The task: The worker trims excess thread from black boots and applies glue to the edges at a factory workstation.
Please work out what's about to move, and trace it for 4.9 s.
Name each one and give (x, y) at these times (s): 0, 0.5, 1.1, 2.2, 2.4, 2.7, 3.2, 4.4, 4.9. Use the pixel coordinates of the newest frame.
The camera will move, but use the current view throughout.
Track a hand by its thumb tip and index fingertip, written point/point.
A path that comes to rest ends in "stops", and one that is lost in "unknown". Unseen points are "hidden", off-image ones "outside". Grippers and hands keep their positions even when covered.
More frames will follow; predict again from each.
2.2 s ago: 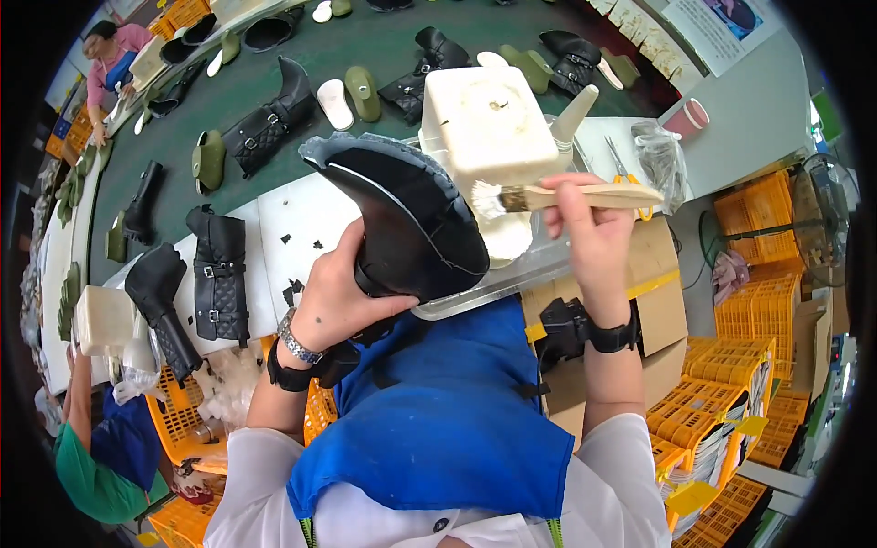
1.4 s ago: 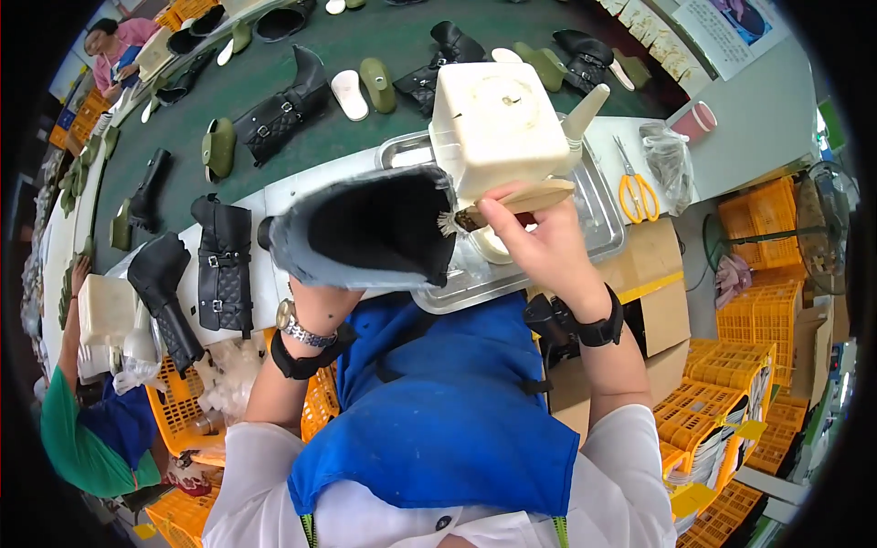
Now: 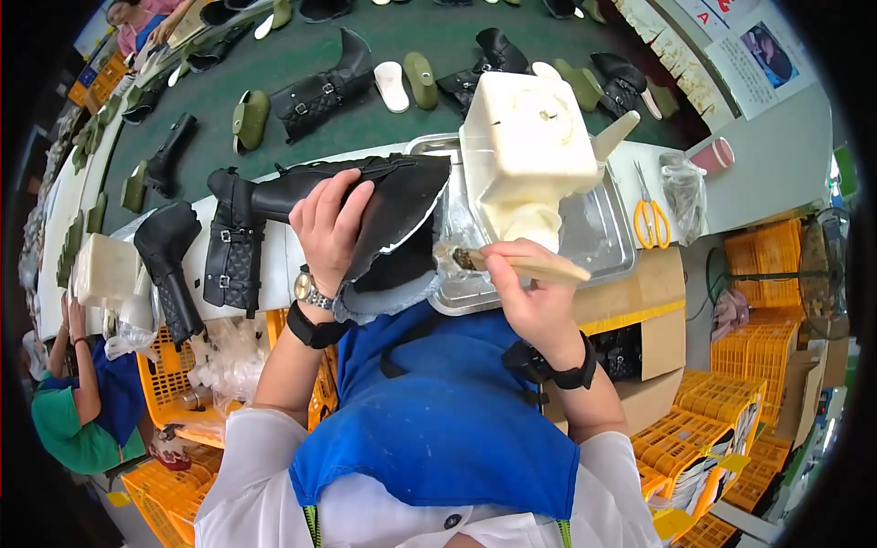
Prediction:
black buckled boot upper: (370, 216) (370, 212) (380, 204) (309, 91) (194, 71) (209, 112) (227, 120) stops
wooden glue brush: (518, 263) (554, 212) (548, 221) (536, 222) stops
black buckled boot upper: (169, 153) (169, 153) (169, 153) (169, 153) (169, 153) (169, 153) (172, 146) (353, 183) (422, 200)
left hand: (380, 214)/(363, 181) (370, 219)/(364, 186) (342, 204)/(362, 185) (275, 190)/(265, 158) (188, 132)/(181, 115) (195, 147)/(195, 133) (179, 176)/(173, 183) (327, 253)/(298, 141) (330, 379)/(350, 318)
right hand: (491, 259)/(488, 257) (530, 209)/(529, 206) (563, 237)/(571, 229) (413, 252)/(415, 201) (432, 274)/(425, 236) (444, 289)/(438, 258) (441, 288)/(440, 265) (365, 269)/(386, 174) (502, 219)/(500, 182)

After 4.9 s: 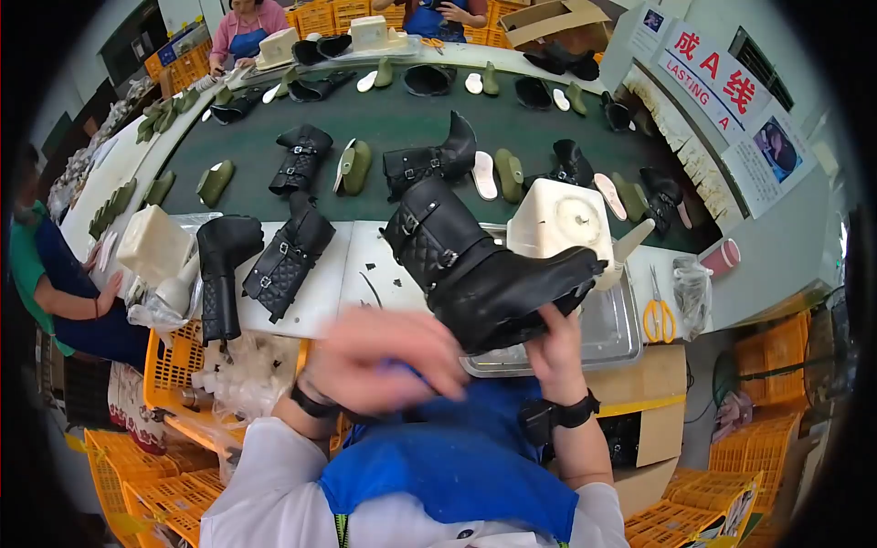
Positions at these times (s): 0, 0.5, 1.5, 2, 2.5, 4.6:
black buckled boot upper: (480, 271) (407, 288) (459, 313) (443, 312) (437, 328) (508, 249)
left hand: (409, 374)/(443, 327) (267, 249)/(277, 238) (419, 299)/(426, 289) (419, 295)/(428, 281) (424, 298)/(416, 306) (427, 331)/(401, 242)
right hand: (539, 296)/(540, 268) (473, 281)/(466, 261) (465, 308)/(462, 282) (476, 295)/(467, 289) (448, 335)/(455, 297) (461, 311)/(478, 315)

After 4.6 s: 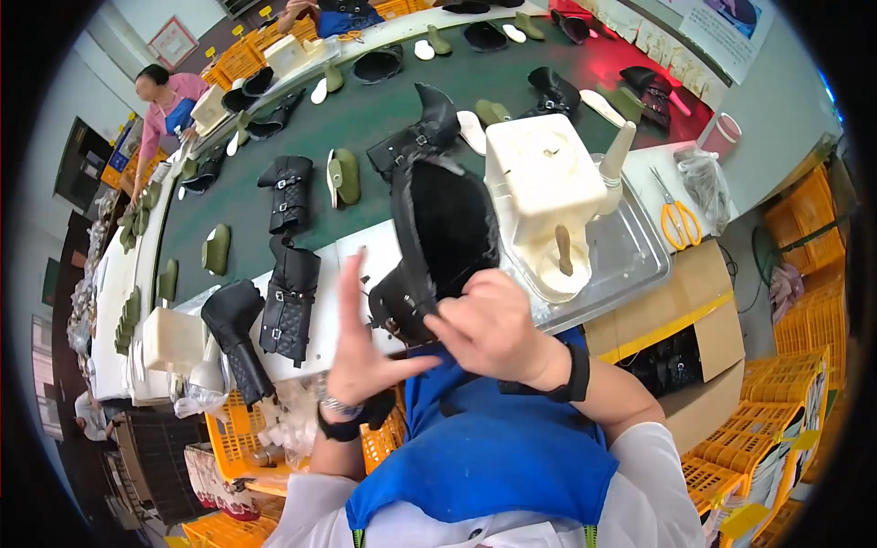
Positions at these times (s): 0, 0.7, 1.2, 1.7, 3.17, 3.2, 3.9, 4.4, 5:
wooden glue brush: (563, 249) (563, 249) (563, 249) (576, 248) (584, 272) (583, 275) (549, 258) (532, 225) (537, 235)
black buckled boot upper: (436, 247) (452, 348) (448, 340) (438, 339) (476, 338) (476, 336) (488, 320) (493, 313) (471, 296)
left hand: (420, 338)/(356, 263) (388, 395)/(437, 318) (396, 386)/(444, 326) (397, 335)/(435, 318) (414, 370)/(479, 306) (412, 372)/(476, 307) (472, 386)/(480, 285) (481, 372)/(483, 284) (461, 358)/(482, 288)
right hand: (438, 312)/(457, 311) (519, 286)/(507, 267) (568, 262)/(562, 260) (566, 245)/(572, 236) (569, 280)/(569, 267) (570, 282)/(570, 269) (539, 264)/(543, 258) (523, 228)/(536, 229) (525, 237)/(540, 244)

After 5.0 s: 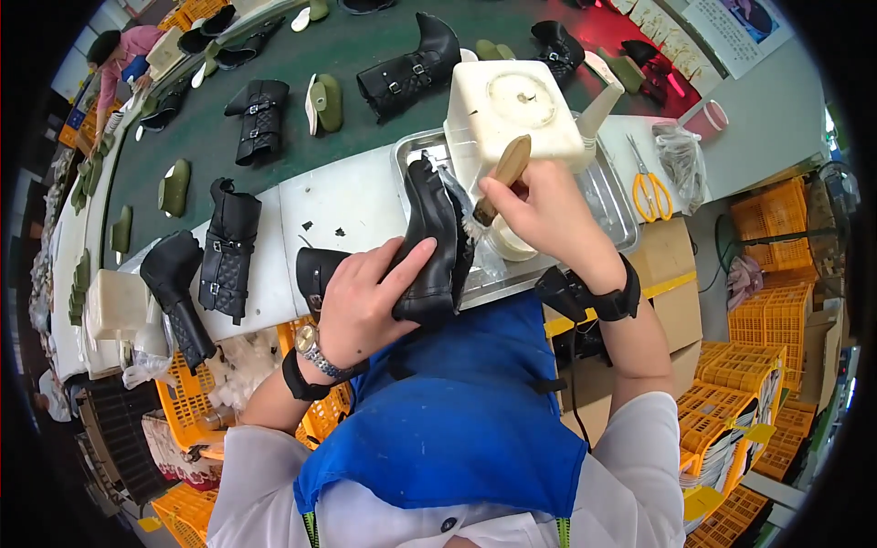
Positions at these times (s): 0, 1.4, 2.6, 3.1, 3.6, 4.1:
wooden glue brush: (499, 185) (555, 155) (460, 227) (451, 232) (465, 228) (468, 239)
black buckled boot upper: (418, 249) (336, 288) (367, 233) (369, 246) (373, 269) (366, 231)
left hand: (405, 318)/(431, 241) (327, 261)/(373, 253) (386, 296)/(348, 228) (363, 277)/(344, 234) (347, 256)/(341, 218) (372, 283)/(350, 249)
right hand: (485, 187)/(501, 196) (574, 140)/(549, 148) (445, 232)/(454, 226) (433, 239)/(440, 231) (445, 238)/(453, 243) (451, 241)/(455, 232)

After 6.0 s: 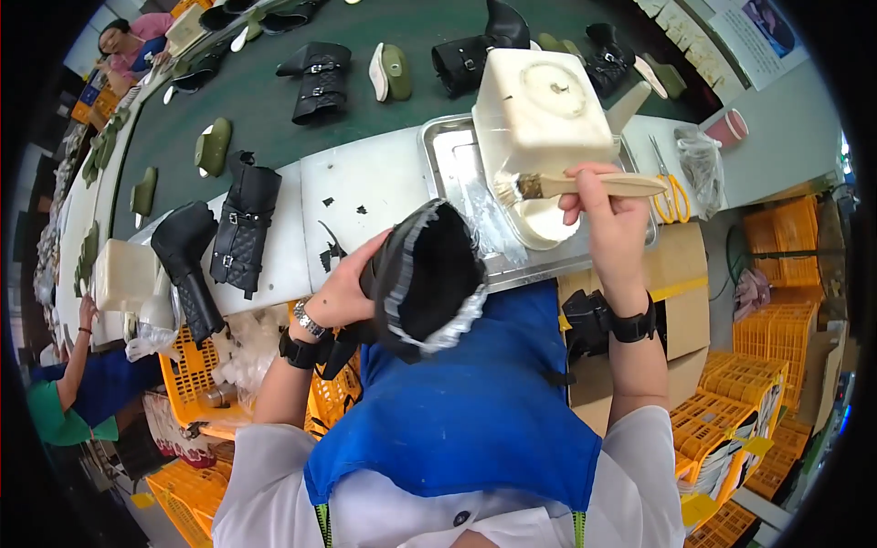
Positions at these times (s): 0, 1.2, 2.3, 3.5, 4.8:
wooden glue brush: (581, 185) (474, 200) (579, 194) (574, 199) (544, 195)
black buckled boot upper: (418, 281) (405, 260) (376, 220) (351, 206) (388, 244)
left hand: (393, 308)/(395, 245) (360, 277)/(349, 217) (334, 251)/(302, 200) (350, 238)/(326, 207) (374, 269)/(385, 225)
right hand: (583, 175)/(569, 170) (456, 207)/(472, 206) (567, 186)/(558, 187) (567, 198)/(556, 187) (535, 208)/(527, 191)

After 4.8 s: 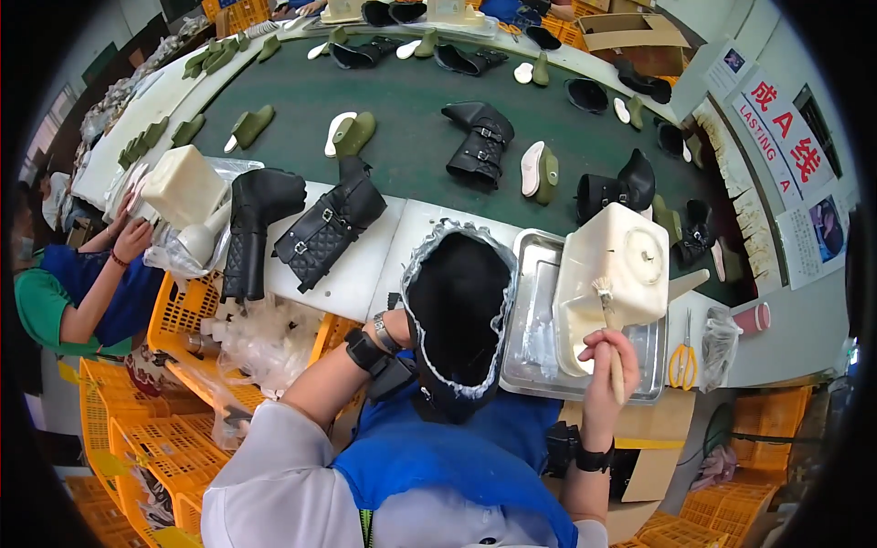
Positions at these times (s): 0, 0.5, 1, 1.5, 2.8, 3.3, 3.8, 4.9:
wooden glue brush: (611, 340) (565, 341) (574, 316) (565, 308) (600, 356) (615, 346) hidden hidden
black buckled boot upper: (458, 315) (468, 295) (515, 251) (340, 80) (301, 135) stops
black buckled boot upper: (330, 226) (330, 226) (330, 226) (330, 226) (339, 221) (438, 227) (582, 356) (624, 393)
thin black scrap strip: hidden (401, 294) (401, 294) (401, 294) (401, 294) (401, 294) (401, 294) (435, 252)
left hand: (444, 332)/(467, 300) (442, 291)/(479, 277) (491, 342)/(497, 296) (313, 134)/(312, 115) (357, 230)/(347, 171) (437, 279)/(412, 198) (414, 311)/(406, 259) (422, 256)/(426, 252)
right hand: (600, 346)/(600, 332) (511, 381)/(547, 346) (531, 323)/(557, 318) (532, 324)/(546, 309) (580, 360)/(583, 354) (590, 347)/(605, 328) (639, 366)/(658, 341) (674, 425)/(686, 404)

